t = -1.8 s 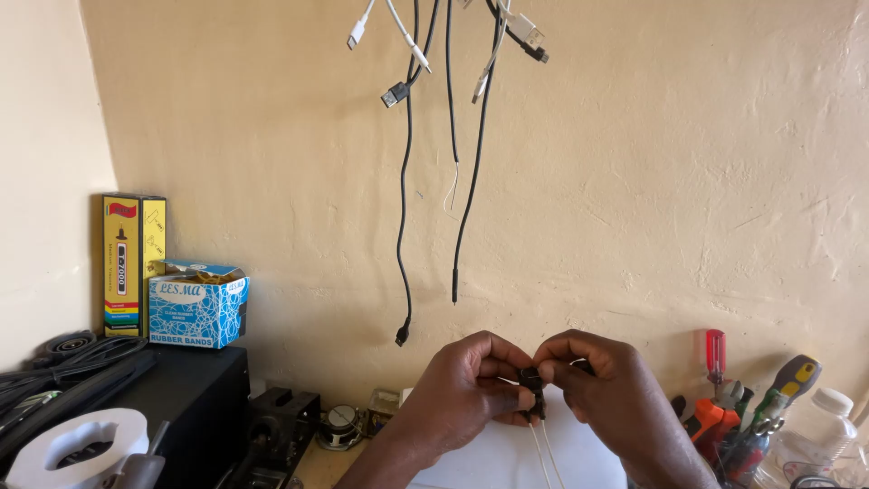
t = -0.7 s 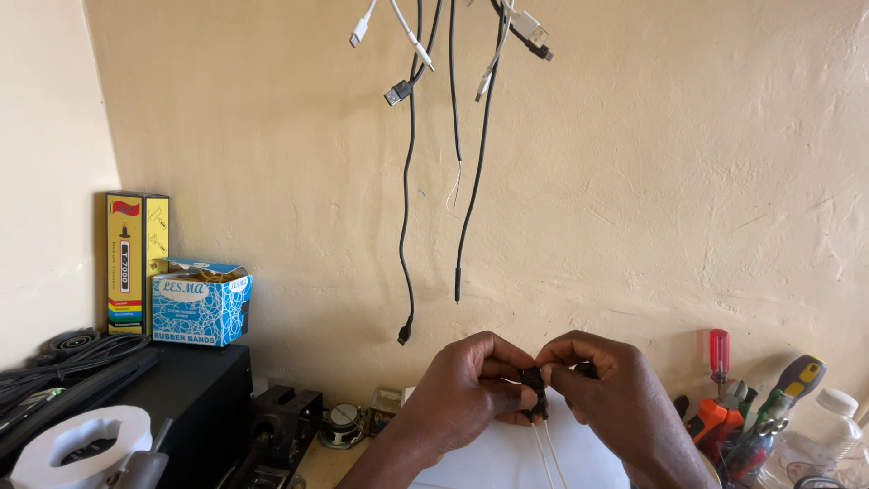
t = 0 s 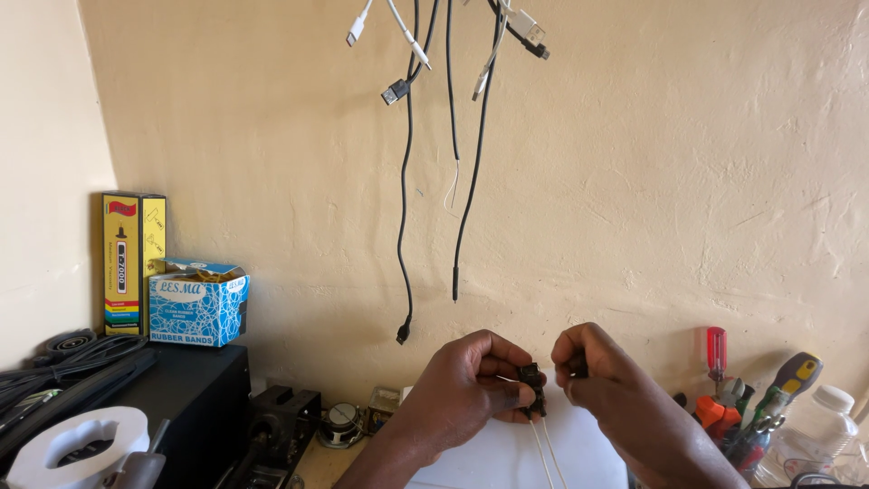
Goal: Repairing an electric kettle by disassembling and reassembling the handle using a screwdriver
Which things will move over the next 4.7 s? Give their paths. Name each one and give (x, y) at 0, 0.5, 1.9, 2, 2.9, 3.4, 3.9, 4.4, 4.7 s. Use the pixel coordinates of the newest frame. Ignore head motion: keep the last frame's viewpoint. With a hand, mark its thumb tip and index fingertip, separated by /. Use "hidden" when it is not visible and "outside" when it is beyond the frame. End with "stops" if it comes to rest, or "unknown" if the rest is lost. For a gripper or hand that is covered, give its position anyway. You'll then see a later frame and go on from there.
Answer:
small black switch cover: (577, 365) (577, 349) (551, 350) (551, 350) (545, 343) stops
left hand: (530, 395)/(528, 370) (528, 390)/(526, 367) (529, 390)/(526, 367) (530, 390)/(525, 367) (524, 364)/(530, 349) (524, 369)/(530, 348) (527, 365)/(533, 346) stops
right hand: (578, 398)/(560, 374) (553, 373)/(556, 324) (541, 372)/(533, 360) (541, 372)/(531, 359) (548, 365)/(533, 357) (557, 362)/(535, 364) (554, 361)/(530, 360) (555, 365)/(532, 371) (539, 371)/(527, 367)

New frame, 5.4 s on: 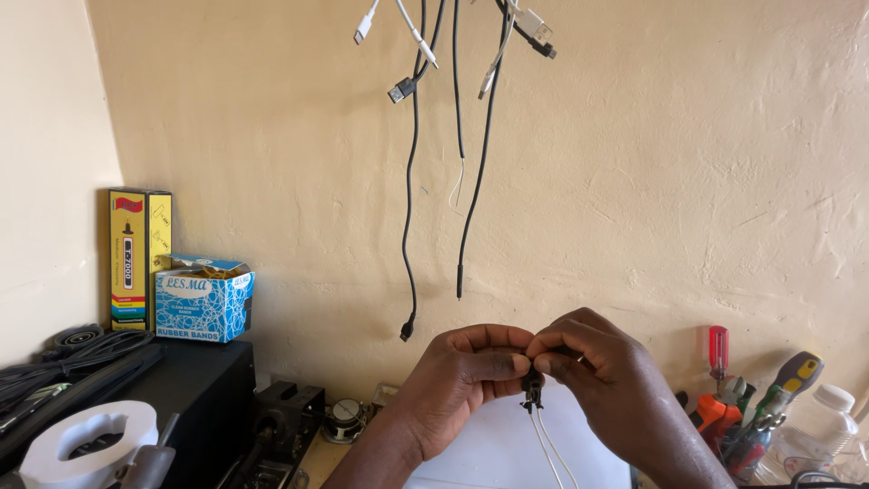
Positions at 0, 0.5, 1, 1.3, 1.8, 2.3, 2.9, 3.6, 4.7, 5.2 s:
small black switch cover: hidden hidden hidden hidden hidden hidden (547, 356) (536, 362) (531, 367) (531, 370)
right hand: (543, 360)/(530, 364) (553, 356)/(539, 362) (551, 354)/(542, 367) (547, 352)/(538, 360) (543, 351)/(533, 354) (558, 356)/(530, 327) (541, 375)/(543, 353) (533, 379)/(534, 363) (531, 391)/(535, 382) (531, 394)/(536, 390)

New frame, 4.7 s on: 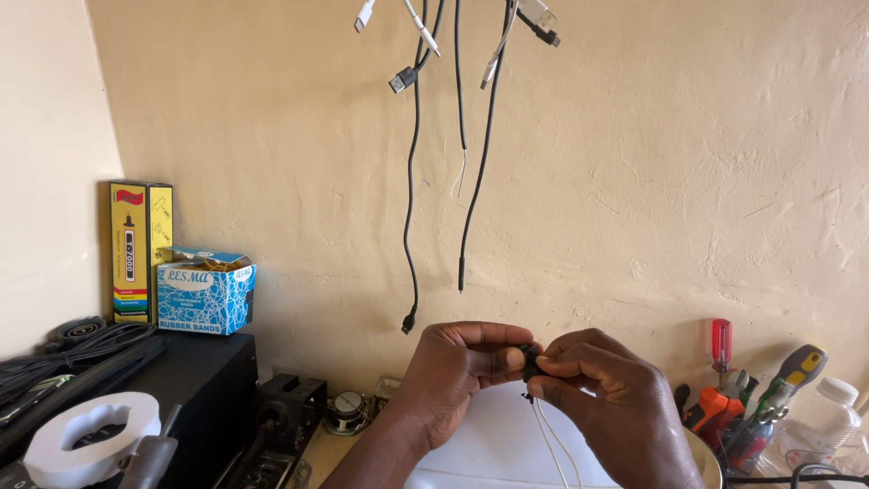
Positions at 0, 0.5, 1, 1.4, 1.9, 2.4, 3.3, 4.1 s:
right hand: (531, 384)/(535, 376) (531, 387)/(536, 383) (528, 384)/(534, 384) (530, 376)/(535, 385) (530, 375)/(531, 356) (530, 376)/(526, 347) (544, 358)/(537, 358) (534, 391)/(539, 359)

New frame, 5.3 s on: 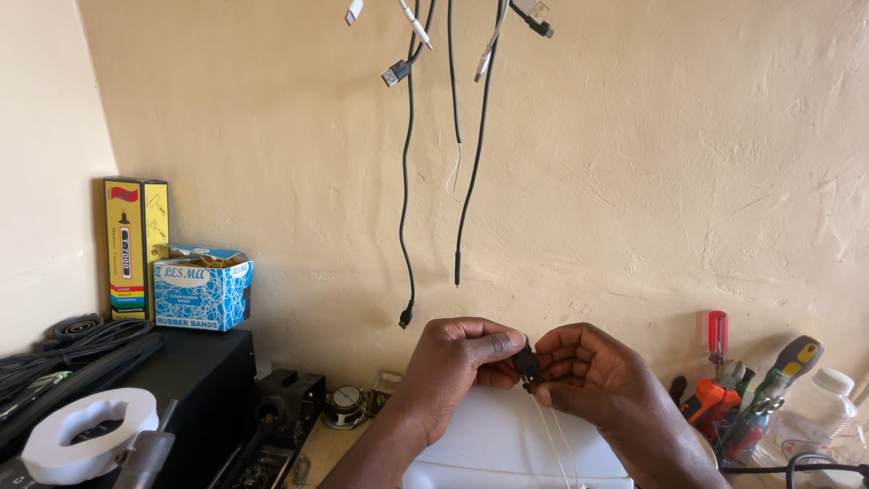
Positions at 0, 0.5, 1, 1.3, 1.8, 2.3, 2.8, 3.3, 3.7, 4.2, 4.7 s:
left hand: (521, 338)/(529, 345) (535, 367)/(536, 344) (523, 337)/(530, 347) (520, 336)/(528, 346) (518, 343)/(532, 346) (515, 340)/(529, 343) (520, 344)/(530, 346) (519, 338)/(515, 348) (520, 339)/(518, 350) (517, 343)/(516, 349) (514, 345)/(520, 346)
right hand: (536, 396)/(533, 354) (533, 393)/(533, 353) (534, 395)/(535, 357) (547, 387)/(540, 369) (543, 380)/(541, 374) (543, 386)/(533, 375) (539, 377)/(539, 376) (542, 391)/(528, 388) (553, 383)/(545, 388) (555, 365)/(552, 370) (551, 376)/(539, 370)

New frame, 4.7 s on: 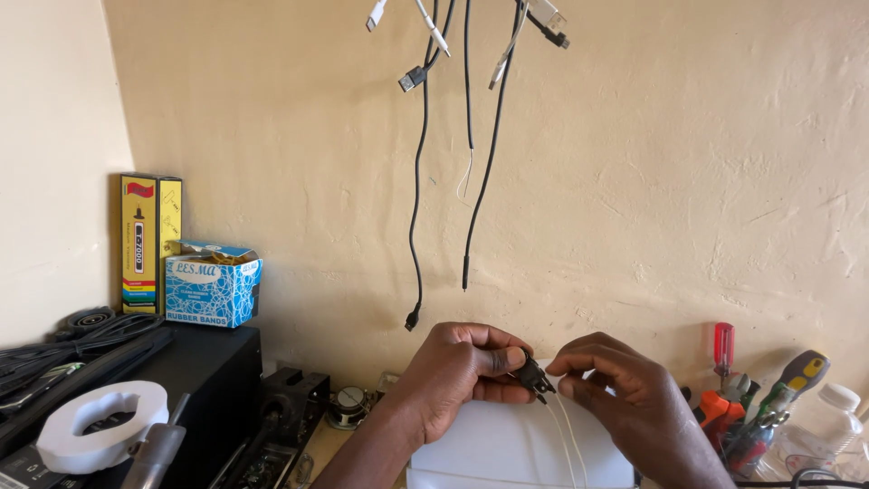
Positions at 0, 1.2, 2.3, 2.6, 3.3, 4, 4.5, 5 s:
left hand: (524, 352)/(530, 353) (521, 354)/(535, 349) (522, 351)/(531, 354) (525, 349)/(534, 360) (520, 343)/(513, 358) (524, 348)/(527, 352) (529, 346)/(533, 351) (538, 359)/(537, 334)
right hand: (560, 384)/(548, 377) (550, 395)/(550, 398) (555, 384)/(545, 386) (559, 382)/(546, 366) (542, 394)/(535, 383) (554, 388)/(552, 402) (556, 377)/(551, 381) (552, 386)/(545, 353)

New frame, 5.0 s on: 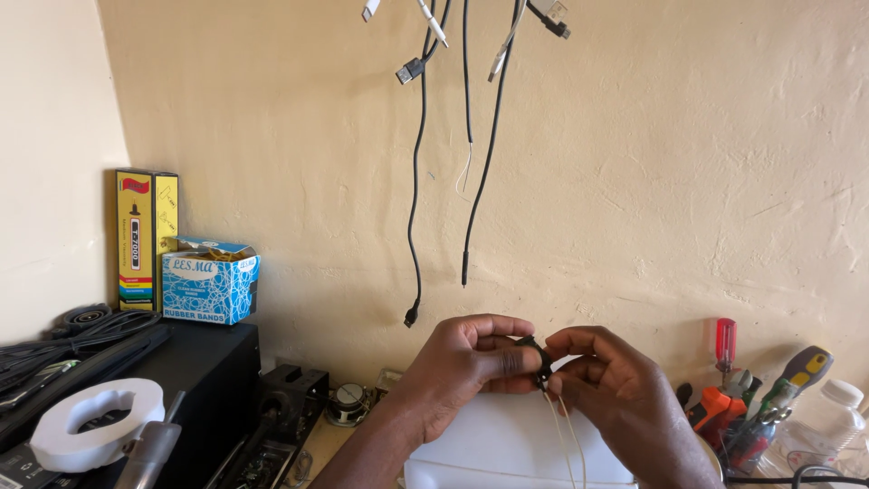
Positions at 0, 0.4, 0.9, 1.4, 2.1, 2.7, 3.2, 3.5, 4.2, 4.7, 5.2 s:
black kettle switch with white wires: (536, 363) (536, 359) (540, 358) (535, 362) (587, 354) (611, 387) (602, 461) (573, 410) (568, 404) stops
small black switch cover: (534, 356) (534, 353) (537, 353) (532, 358) (586, 350) (611, 384) (602, 458) (573, 406) (568, 401) stops
white electric kettle: (520, 440) (520, 440) (520, 440) (520, 440) (527, 436) (519, 420) (528, 422) (520, 415) stops
left hand: (537, 355)/(536, 330) (534, 387)/(551, 324) (548, 398)/(549, 332) (533, 378)/(529, 334) (468, 378)/(465, 386) (634, 313)/(577, 325) (530, 356)/(541, 338) (510, 355)/(528, 344) stops
right hand: (552, 382)/(544, 349) (553, 378)/(543, 339) (554, 378)/(544, 342) (532, 408)/(531, 336) (582, 382)/(579, 331) (600, 420)/(589, 361) (575, 474)/(594, 413) (544, 432)/(575, 370) (563, 433)/(567, 370) (579, 420)/(565, 376) (576, 416)/(560, 398)

